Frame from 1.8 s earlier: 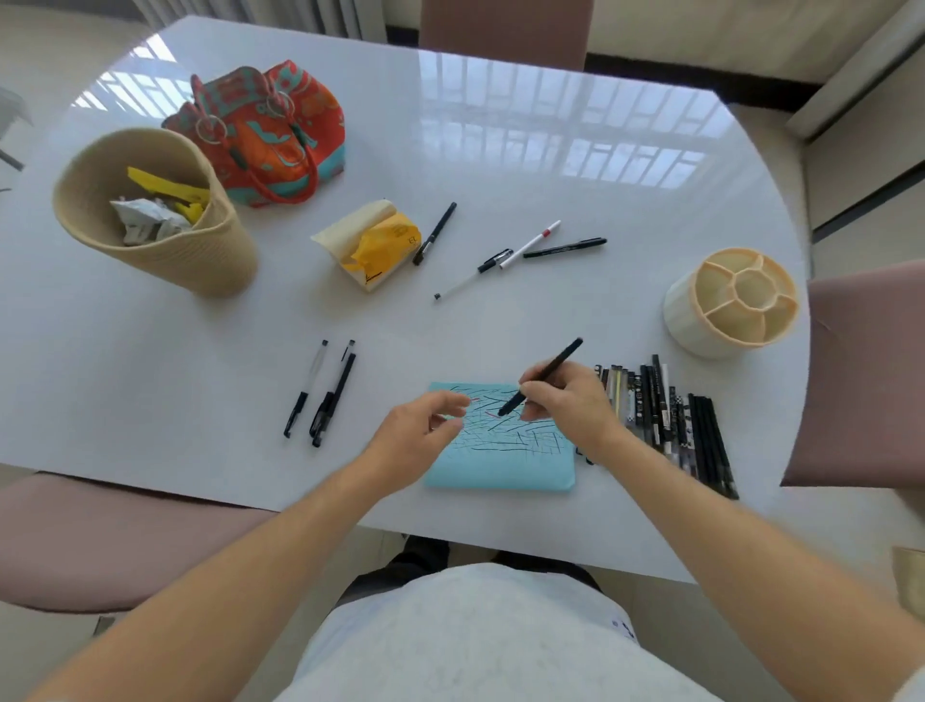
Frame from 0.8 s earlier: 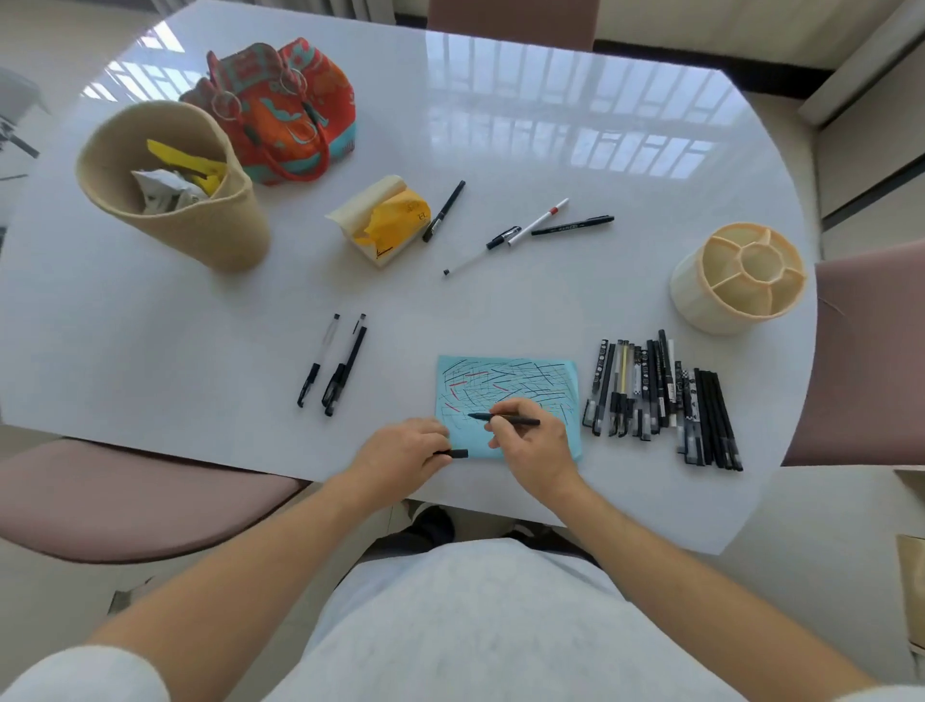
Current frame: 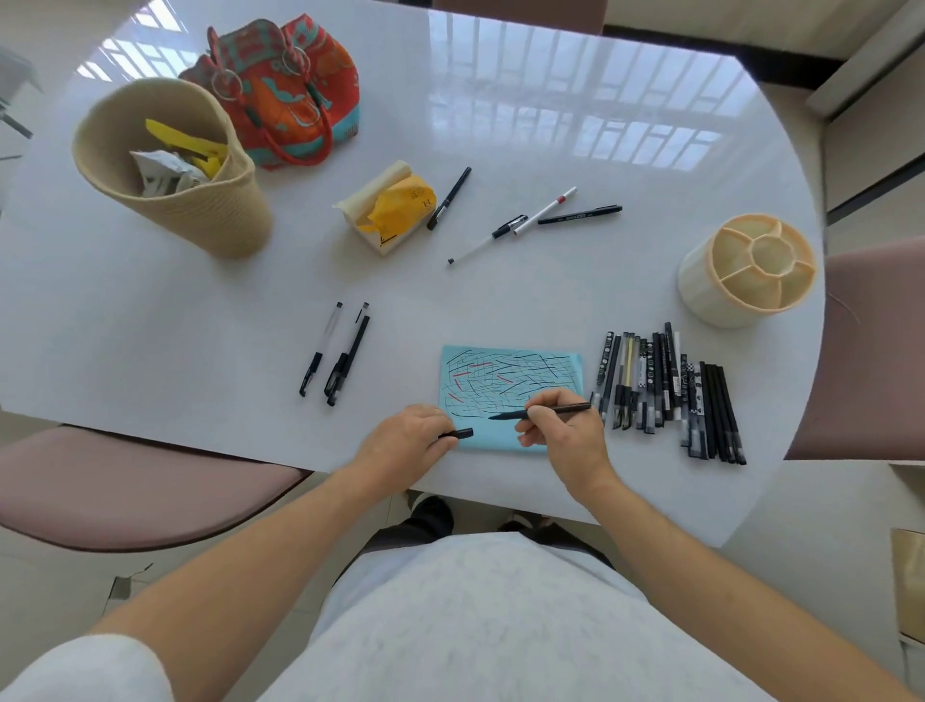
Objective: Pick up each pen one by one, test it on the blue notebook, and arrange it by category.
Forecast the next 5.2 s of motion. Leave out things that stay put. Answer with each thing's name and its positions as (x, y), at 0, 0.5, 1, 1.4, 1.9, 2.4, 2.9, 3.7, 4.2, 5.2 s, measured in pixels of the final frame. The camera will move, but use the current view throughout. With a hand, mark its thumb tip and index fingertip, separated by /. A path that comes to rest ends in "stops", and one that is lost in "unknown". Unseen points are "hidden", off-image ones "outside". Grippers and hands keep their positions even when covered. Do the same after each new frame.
black pen: (542, 411) (536, 420) (556, 413) (638, 397) stops
black pen with white lettering: (580, 216) (580, 216) (580, 216) (580, 216) (580, 216) (561, 265) (578, 384) (599, 431) (592, 437) (578, 414)
left hand: (452, 436)/(449, 433) (479, 427)/(477, 427) (512, 423)/(506, 426) (464, 402)/(469, 388) (437, 411)/(449, 387) (433, 403)/(445, 383) (525, 405)/(534, 392) (483, 434)/(482, 427) (486, 441)/(485, 439) (528, 419)/(525, 421)
right hand: (534, 415)/(529, 413) (537, 418)/(534, 419) (553, 406)/(545, 415) (633, 386)/(647, 385) (611, 248)/(605, 228) (582, 272)/(573, 261) (558, 392)/(557, 388) (589, 432)/(581, 423) (582, 437)/(573, 431) (565, 410)/(559, 416)

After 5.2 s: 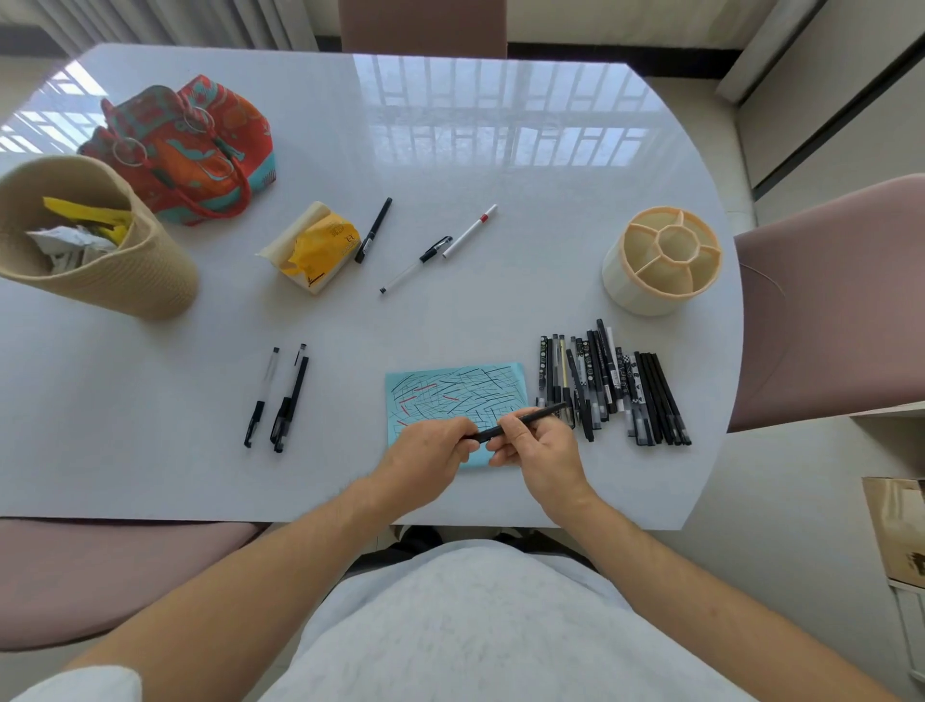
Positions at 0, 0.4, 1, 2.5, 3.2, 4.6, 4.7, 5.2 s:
black pen with white lettering: (517, 423) (514, 425) (566, 382) hidden hidden hidden hidden hidden
white pen with red band: (470, 232) (470, 232) (470, 232) (532, 430) (547, 431) (519, 426) (519, 421) (566, 384)
left hand: (471, 435)/(470, 437) (474, 448)/(476, 459) (400, 425)/(400, 398) (488, 446)/(488, 457) (444, 463)/(442, 464) (465, 436)/(469, 439) (470, 435)/(474, 439) (406, 424)/(413, 409)
right hand: (505, 420)/(500, 427) (505, 420)/(500, 432) (550, 375)/(564, 361) (520, 428)/(514, 432) (535, 431)/(527, 430) (508, 425)/(505, 427) (508, 419)/(505, 422) (563, 375)/(569, 371)

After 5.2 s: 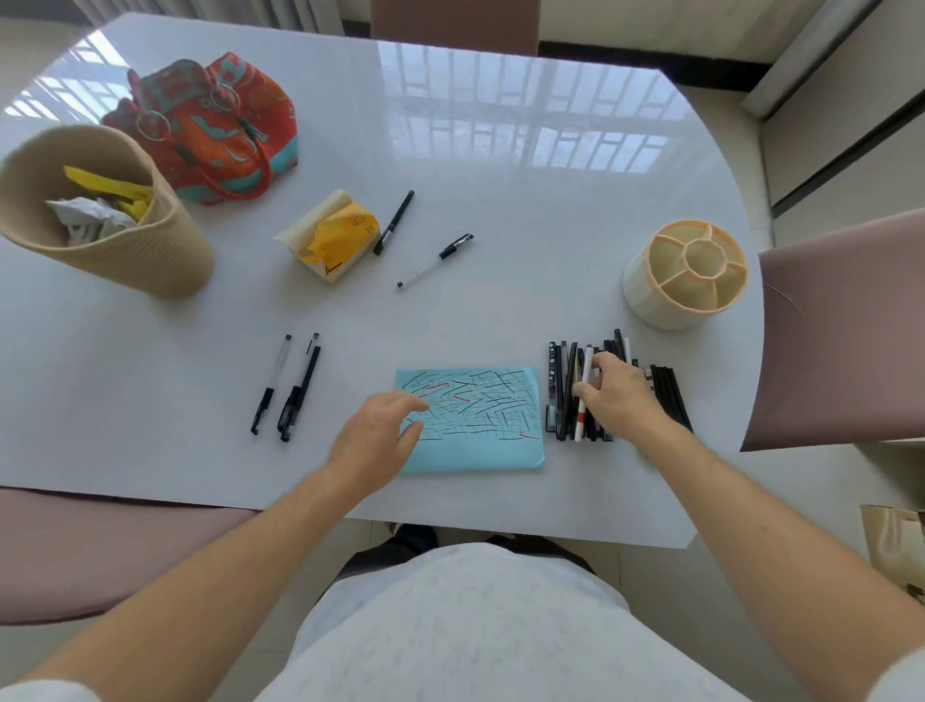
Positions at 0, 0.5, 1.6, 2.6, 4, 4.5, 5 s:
clear pen with black cap: (435, 261) (435, 261) (515, 396) (555, 431) (510, 444) (514, 444) (495, 434)
left hand: (416, 422)/(424, 408) (378, 435)/(388, 415) (463, 417)/(479, 408) (494, 434)/(491, 436) (423, 463)/(424, 458) (425, 462)/(427, 454) (428, 453)/(435, 445)
right hand: (578, 384)/(584, 380) (476, 295)/(475, 278) (493, 403)/(495, 404) (532, 427)/(520, 432) (495, 446)/(486, 441) (498, 447)/(491, 443) (476, 438)/(474, 439)

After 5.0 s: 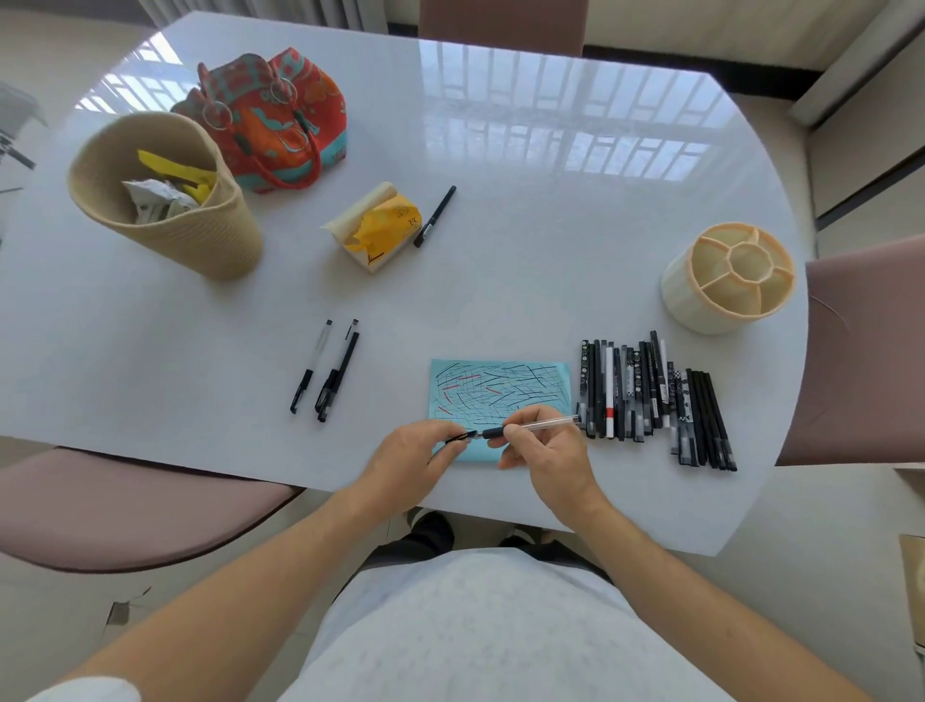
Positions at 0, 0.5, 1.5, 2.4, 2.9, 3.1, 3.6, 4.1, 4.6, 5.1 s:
clear pen with black cap: (528, 426) (453, 395) (311, 340) (318, 348) stops
black pen with gray grip: (435, 216) (435, 216) (438, 216) (544, 429) (580, 424) (557, 433) (566, 436) (556, 438) (544, 437) (628, 393)
left hand: (461, 440)/(467, 433) (404, 422)/(407, 427) (311, 381)/(289, 408) (494, 432)/(494, 434) (453, 444)/(453, 439) (459, 450)/(459, 444) (457, 447)/(457, 443) (473, 443)/(476, 440) (496, 443)/(495, 447) (477, 424)/(477, 414)
right hand: (509, 428)/(507, 429) (439, 398)/(436, 408) (435, 226)/(450, 229) (521, 429)/(516, 433) (565, 425)/(556, 418) (543, 436)/(542, 429) (554, 438)/(555, 437) (541, 438)/(542, 438) (529, 437)/(528, 439) (624, 379)/(624, 382)

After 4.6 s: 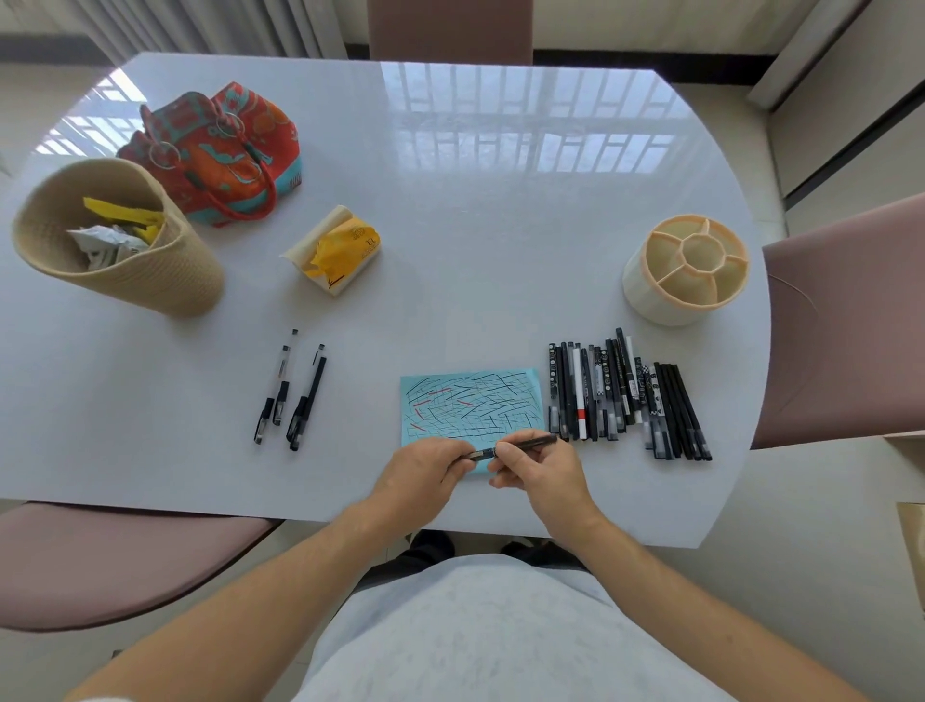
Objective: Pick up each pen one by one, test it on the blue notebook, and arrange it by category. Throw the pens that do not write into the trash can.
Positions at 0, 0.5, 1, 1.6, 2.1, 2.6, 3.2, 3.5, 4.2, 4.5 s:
black pen with gray grip: (512, 446) (593, 393) hidden hidden hidden hidden hidden hidden hidden hidden
bunch of black and clear pens: (292, 395) (292, 395) (292, 395) (301, 374) (318, 406) (288, 675) outside outside outside outside
left hand: (467, 456)/(467, 460) (447, 438)/(448, 428) (333, 442)/(328, 430) (306, 404)/(286, 382) (299, 430)/(298, 429) outside outside outside outside outside
right hand: (499, 447)/(498, 449) (590, 379)/(590, 382) (595, 378)/(607, 366) (479, 438)/(473, 429) (476, 454)/(470, 450) (438, 524)/(434, 529) (326, 641)/(331, 646) (249, 667)/(254, 673) outside outside

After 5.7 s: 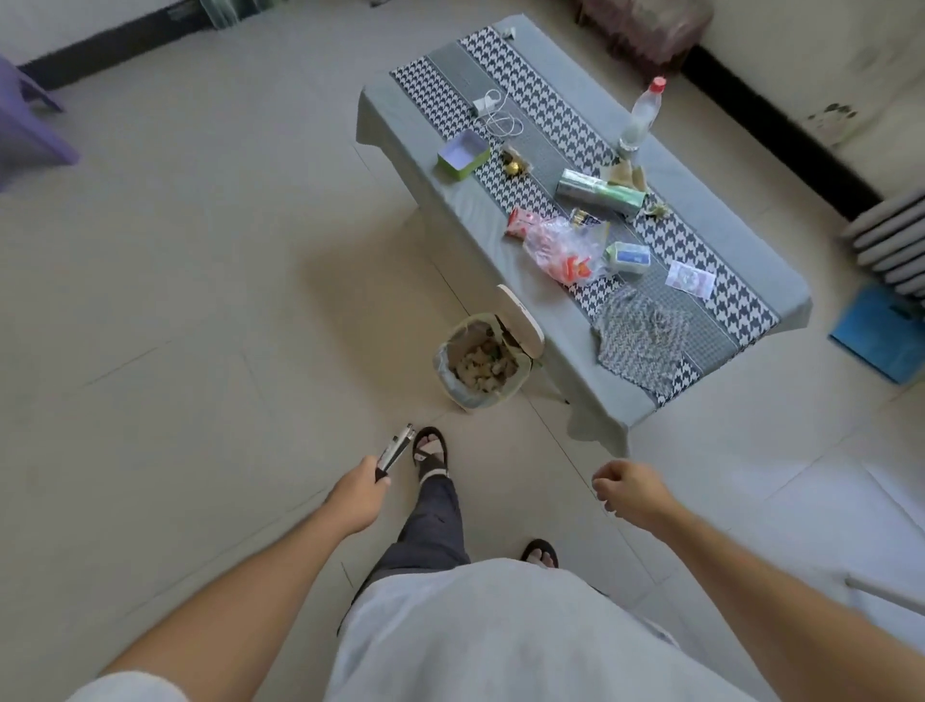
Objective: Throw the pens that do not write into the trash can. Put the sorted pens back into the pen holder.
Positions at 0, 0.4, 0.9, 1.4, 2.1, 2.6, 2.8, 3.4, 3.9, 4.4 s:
bunch of black and clear pens: (390, 454) (441, 372) (494, 370) (494, 370) hidden hidden hidden hidden hidden hidden
left hand: (385, 477)/(378, 478) (419, 356)/(420, 361) (445, 362)/(442, 355) (449, 390)/(453, 396) (546, 500)/(539, 503) outside outside outside outside outside
right hand: (605, 488)/(601, 494) (563, 434)/(558, 437) (596, 470)/(591, 471) (663, 508)/(656, 512) outside outside outside outside outside outside

